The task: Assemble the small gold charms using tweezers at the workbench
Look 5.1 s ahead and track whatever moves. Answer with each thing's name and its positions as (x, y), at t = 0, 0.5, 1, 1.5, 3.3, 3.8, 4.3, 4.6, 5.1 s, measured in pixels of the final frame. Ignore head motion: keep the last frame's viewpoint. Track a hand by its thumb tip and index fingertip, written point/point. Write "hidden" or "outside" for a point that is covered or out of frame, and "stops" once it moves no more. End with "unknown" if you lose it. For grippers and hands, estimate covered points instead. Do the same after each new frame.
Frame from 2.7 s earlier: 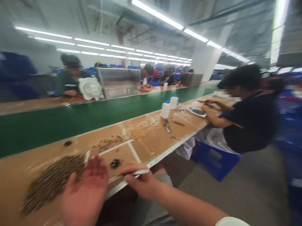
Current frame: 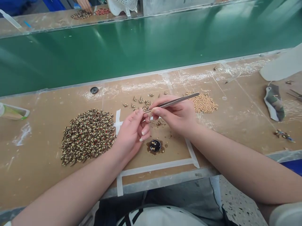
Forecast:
metal tweezers: (171, 103) (170, 99) (168, 97) (156, 119) (173, 100) (157, 120) (152, 130) (152, 130) (175, 93)
left hand: (146, 108)/(148, 117) (147, 108)/(149, 118) (135, 107)/(135, 119) (110, 117)/(109, 119) (107, 114)/(107, 114) (109, 120)/(110, 122) (114, 116)/(112, 119) (118, 110)/(118, 110) (151, 104)/(149, 108)
right hand: (151, 108)/(149, 113) (151, 105)/(152, 111) (162, 91)/(160, 107) (148, 139)/(155, 138) (177, 77)/(170, 101) (147, 138)/(153, 140) (145, 147)/(154, 145) (145, 147)/(156, 145) (170, 82)/(168, 99)

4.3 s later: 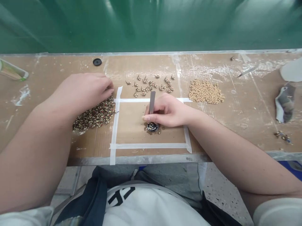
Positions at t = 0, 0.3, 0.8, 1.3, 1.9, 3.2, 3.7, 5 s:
metal tweezers: (151, 108) (151, 108) (183, 67) (174, 75) (182, 67) (182, 68) stops
small gold charm: hidden hidden (153, 82) (157, 87) stops
left hand: (114, 90)/(112, 94) (119, 83)/(119, 85) (155, 80)/(152, 86) (160, 89)/(156, 89) (159, 91)/(156, 90) (158, 92)/(151, 87) (158, 92)/(152, 88) (157, 91)/(137, 92)
right hand: (142, 121)/(151, 124) (142, 123)/(153, 124) (181, 50)/(175, 75) (175, 55)/(171, 76) (187, 48)/(172, 74) (169, 62)/(165, 82) (168, 63)/(164, 83) (166, 62)/(163, 85)

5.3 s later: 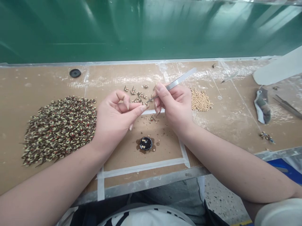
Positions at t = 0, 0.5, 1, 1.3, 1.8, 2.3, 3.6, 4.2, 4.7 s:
metal tweezers: (172, 85) (172, 84) (164, 84) (168, 79) (157, 96) (159, 122) (159, 105) (160, 106) (153, 101)
small gold charm: (146, 105) (147, 106) (144, 111) (152, 118) hidden hidden hidden hidden hidden
left hand: (149, 107)/(125, 109) (147, 107)/(134, 103) (141, 111)/(143, 111) (149, 115)/(150, 115) (147, 118)/(147, 120) (140, 117)/(139, 120) (138, 105)/(140, 100) (132, 104)/(140, 108) (137, 111)/(143, 112)
right hand: (155, 79)/(154, 100) (155, 78)/(154, 98) (145, 89)/(159, 104) (150, 82)/(159, 100) (147, 112)/(165, 116) (156, 147)/(164, 142) (149, 121)/(157, 122) (149, 121)/(158, 122) (142, 114)/(163, 115)

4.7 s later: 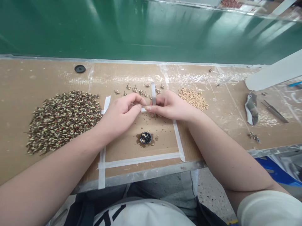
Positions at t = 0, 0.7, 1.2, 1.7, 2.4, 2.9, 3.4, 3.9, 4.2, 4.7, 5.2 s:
metal tweezers: (154, 99) (175, 87) (182, 79) (183, 82) (185, 73) (180, 76) (195, 60) (185, 70) (189, 64) (174, 78) (180, 80)
small gold charm: hidden (147, 103) (147, 101) (148, 103) (160, 83) hidden hidden hidden hidden hidden hidden
left hand: (139, 106)/(144, 109) (151, 100)/(145, 114) (149, 98)/(147, 109) (150, 102)/(144, 111) (32, 20)/(64, 38) (88, 94)/(89, 97) (149, 93)/(135, 104) (146, 96)/(143, 112) (153, 94)/(151, 110) (156, 98)/(153, 112) (157, 94)/(153, 108)
right hand: (143, 110)/(162, 112) (153, 97)/(155, 106) (163, 85)/(158, 94) (162, 90)/(156, 98) (175, 64)/(163, 80) (167, 70)/(158, 84) (185, 54)/(180, 78) (176, 73)/(183, 85) (178, 59)/(175, 81) (165, 81)/(174, 92) (161, 82)/(159, 99)

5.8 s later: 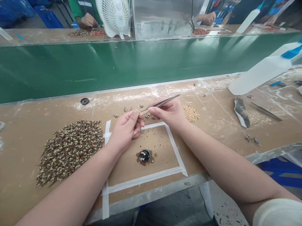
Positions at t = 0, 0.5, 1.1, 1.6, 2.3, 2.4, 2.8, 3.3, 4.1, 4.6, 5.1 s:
metal tweezers: (160, 104) (162, 104) (163, 103) (162, 107) (162, 108) (162, 105) (150, 128) (148, 136) (150, 130) (163, 102) (163, 100)
small gold charm: (140, 113) (142, 114) (141, 115) (141, 115) (142, 114) (141, 115) hidden hidden hidden (147, 114) (147, 114)
left hand: (142, 109)/(143, 119) (143, 110)/(146, 119) (143, 109)/(145, 117) (143, 110)/(146, 119) (145, 110)/(145, 120) (144, 110)/(144, 119) (139, 117)/(127, 126) (145, 112)/(135, 115) (145, 113)/(141, 112) (148, 116)/(147, 115) (148, 115)/(146, 114)
right hand: (145, 111)/(149, 113) (145, 112)/(149, 114) (147, 109)/(150, 114) (144, 114)/(147, 115) (143, 114)/(148, 117) (146, 110)/(152, 117) (140, 150)/(153, 143) (141, 159)/(149, 151) (141, 150)/(151, 145) (159, 93)/(167, 112) (154, 95)/(165, 112)

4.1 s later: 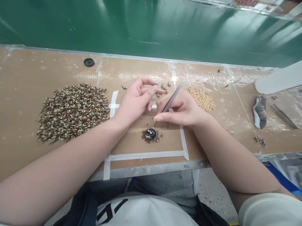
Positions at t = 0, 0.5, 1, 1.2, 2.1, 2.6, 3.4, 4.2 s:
metal tweezers: (168, 105) (192, 73) (190, 72) (194, 71) (193, 72) (190, 73) (188, 72) (188, 72)
left hand: (160, 87)/(155, 86) (163, 91)/(161, 91) (165, 90)/(160, 89) (164, 90)/(158, 90) (161, 91)/(159, 87) (162, 95)/(154, 92) (162, 95)/(156, 93) (161, 94)/(153, 89)
right hand: (155, 124)/(163, 123) (194, 56)/(189, 89) (183, 62)/(185, 91) (181, 65)/(183, 93) (182, 63)/(181, 93) (177, 66)/(177, 91) (175, 66)/(174, 90) (174, 68)/(176, 92)

